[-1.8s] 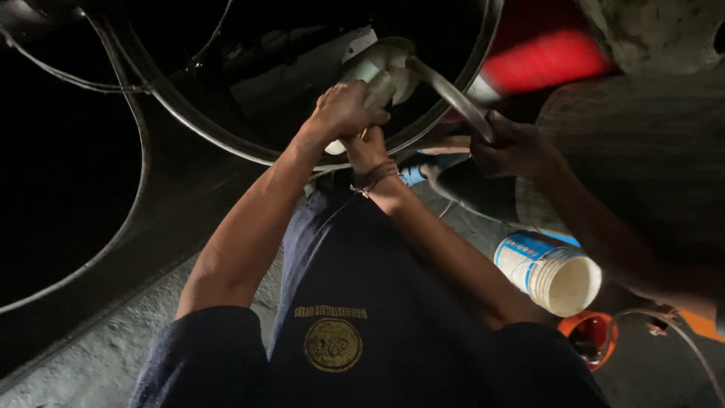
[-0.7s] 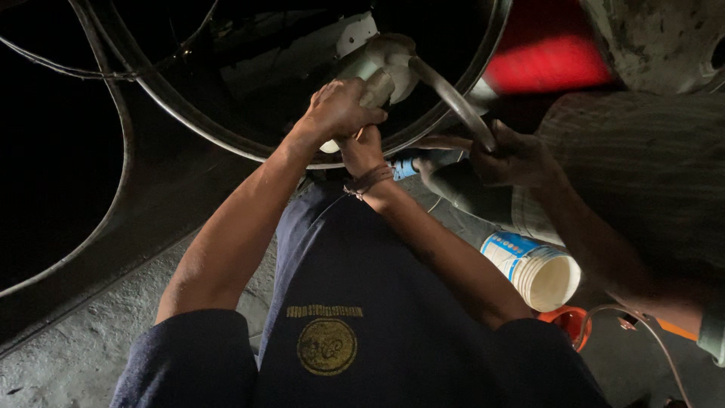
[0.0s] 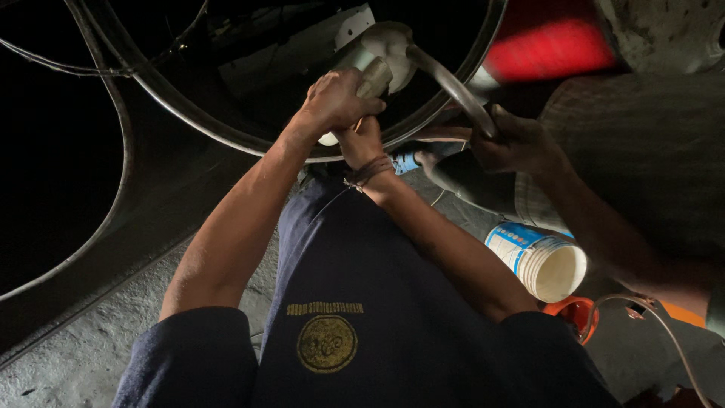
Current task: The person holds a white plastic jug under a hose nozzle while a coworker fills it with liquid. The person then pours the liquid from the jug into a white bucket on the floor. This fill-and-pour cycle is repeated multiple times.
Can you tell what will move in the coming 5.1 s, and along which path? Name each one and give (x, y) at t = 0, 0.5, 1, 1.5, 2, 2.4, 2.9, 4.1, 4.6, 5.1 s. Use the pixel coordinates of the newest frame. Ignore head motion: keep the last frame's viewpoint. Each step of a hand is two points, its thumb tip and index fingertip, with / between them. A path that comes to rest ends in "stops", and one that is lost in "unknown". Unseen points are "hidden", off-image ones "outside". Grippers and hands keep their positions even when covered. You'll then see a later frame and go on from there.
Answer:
white plastic jug with cut-open top: (366, 73) (362, 88) (356, 88) (365, 85) (363, 75) (363, 71) (361, 71) (354, 55) (367, 41) (419, 97)
left hand: (383, 107)/(362, 96) (373, 112)/(354, 115) (369, 117)/(342, 107) (375, 112)/(363, 85) (378, 109)/(355, 90) (379, 106)/(357, 89) (381, 104)/(356, 87) (375, 85)/(352, 86) (414, 52)/(389, 53) (529, 72)/(496, 20)
right hand: (327, 115)/(331, 103) (321, 145)/(326, 129) (447, 124)/(431, 134) (334, 111)/(326, 110) (322, 119)/(330, 99) (323, 117)/(325, 112) (325, 118)/(339, 109) (326, 128)/(354, 85) (363, 130)/(384, 56) (469, 138)/(495, 35)

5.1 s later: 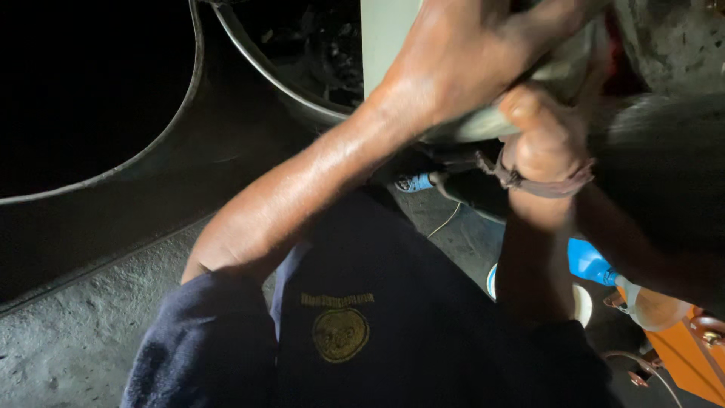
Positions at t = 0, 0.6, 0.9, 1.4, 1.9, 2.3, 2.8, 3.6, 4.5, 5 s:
white plastic jug with cut-open top: (476, 57) (410, 62) (441, 79) (511, 127) (522, 162) (505, 243) (465, 357) (507, 393) (504, 373) (522, 362)
left hand: (584, 30)/outside (484, 83)/(447, 70) (475, 100)/(457, 91) (565, 116)/(560, 78) (550, 176)/(564, 174) (548, 268)/(552, 267) (525, 392)/(534, 399) outside (546, 319)/(551, 309) (482, 275)/(490, 257)
right hand: (511, 106)/(551, 21) (438, 158)/(459, 87) (447, 171)/(467, 103) (470, 228)/(491, 187) (458, 248)/(473, 225) (432, 301)/(456, 294) (399, 405)/outside outside outside outside

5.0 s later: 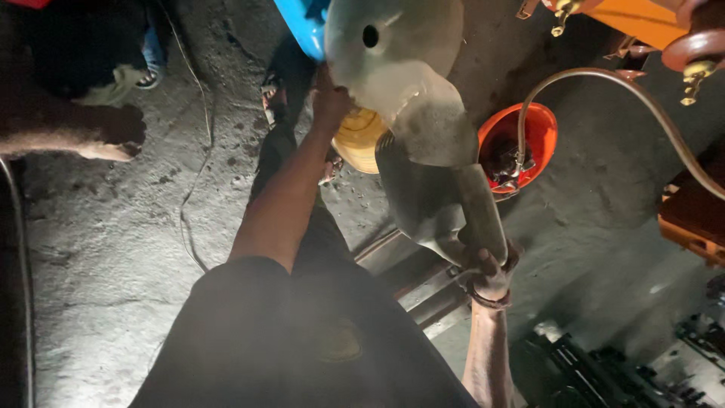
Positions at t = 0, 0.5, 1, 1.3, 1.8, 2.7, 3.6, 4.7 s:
white plastic jug with cut-open top: (433, 176) (446, 182) (457, 190) (455, 186) (461, 177) (440, 166) (449, 166) (451, 164)
left hand: (343, 88)/(326, 56) (354, 100)/(337, 69) (362, 100)/(344, 74) (365, 98)/(344, 73) (375, 99)/(352, 75) (373, 98)/(349, 75) (376, 105)/(358, 80) (372, 110)/(357, 84)
right hand: (482, 254)/(478, 246) (505, 239)/(503, 231) (548, 247)/(529, 248) (554, 230)/(532, 233) (556, 202)/(533, 211) (512, 162)/(494, 182) (519, 136)/(505, 154) (504, 117)/(493, 134)

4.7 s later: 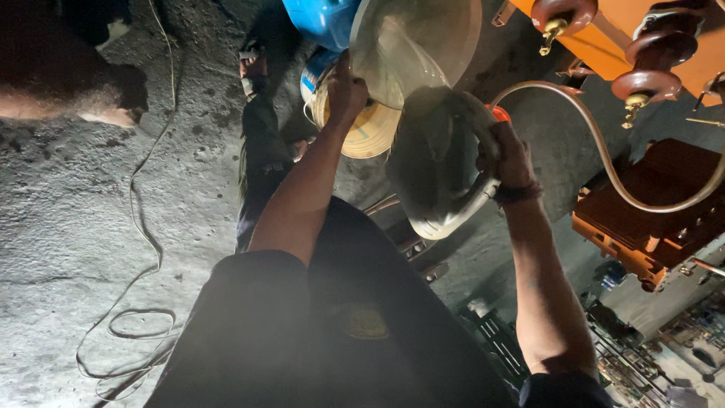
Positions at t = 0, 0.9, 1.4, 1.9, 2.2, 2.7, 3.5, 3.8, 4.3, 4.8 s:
white plastic jug with cut-open top: (442, 156) (440, 158) (444, 159) (443, 155) (441, 158) (443, 152) hidden hidden (494, 134) (406, 219)
left hand: (354, 79)/(345, 47) (350, 82)/(346, 49) (351, 86)/(348, 53) (352, 86)/(352, 56) (351, 88)/(351, 59) (353, 89)/(354, 59) (351, 80)/(350, 48) (352, 84)/(350, 52) (372, 14)/outside (232, 168)/(228, 166)
right hand: (500, 125)/(485, 137) (492, 106)/(478, 114) (494, 91)/(475, 97) (489, 82)/(472, 94) (482, 100)/(476, 98) (469, 94)/(472, 81) unknown

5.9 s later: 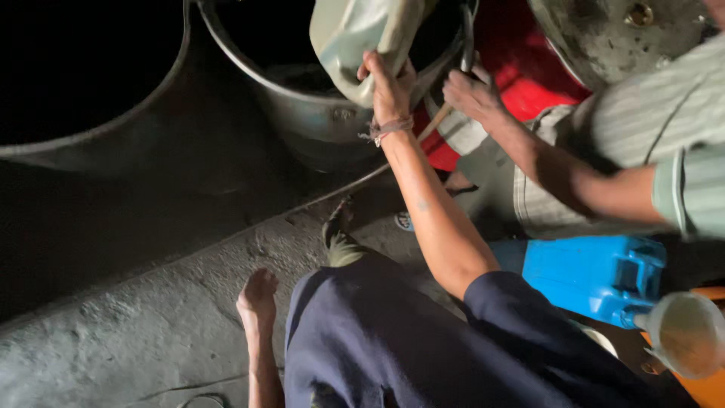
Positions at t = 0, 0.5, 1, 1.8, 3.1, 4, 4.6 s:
white plastic jug with cut-open top: (365, 40) outside outside outside outside outside outside
left hand: (269, 276)/(267, 268) (277, 107)/(275, 99) outside outside (297, 6)/outside (299, 8)/outside outside
right hand: (373, 54)/(373, 55) (367, 17)/(369, 20) outside outside outside outside outside

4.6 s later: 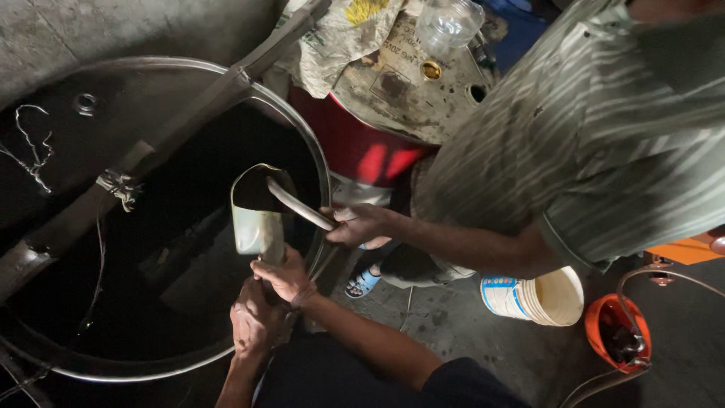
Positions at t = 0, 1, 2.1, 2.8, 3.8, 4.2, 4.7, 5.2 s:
white plastic jug with cut-open top: (261, 221) (256, 219) (258, 217) (260, 202) (257, 214) (260, 216) (252, 226) (247, 223)
left hand: (285, 297)/(264, 281) (279, 294)/(260, 282) (281, 292)/(265, 281) (286, 277)/(272, 264) (269, 278)/(252, 261) (267, 276)/(247, 260) (262, 275)/(246, 257) (257, 266)/(240, 254)
right hand: (254, 264)/(259, 250) (249, 266)/(252, 250) (252, 264)/(255, 249) (264, 249)/(266, 243) (253, 257)/(255, 241) (250, 258)/(248, 251) (245, 263)/(248, 251) (243, 262)/(248, 240)

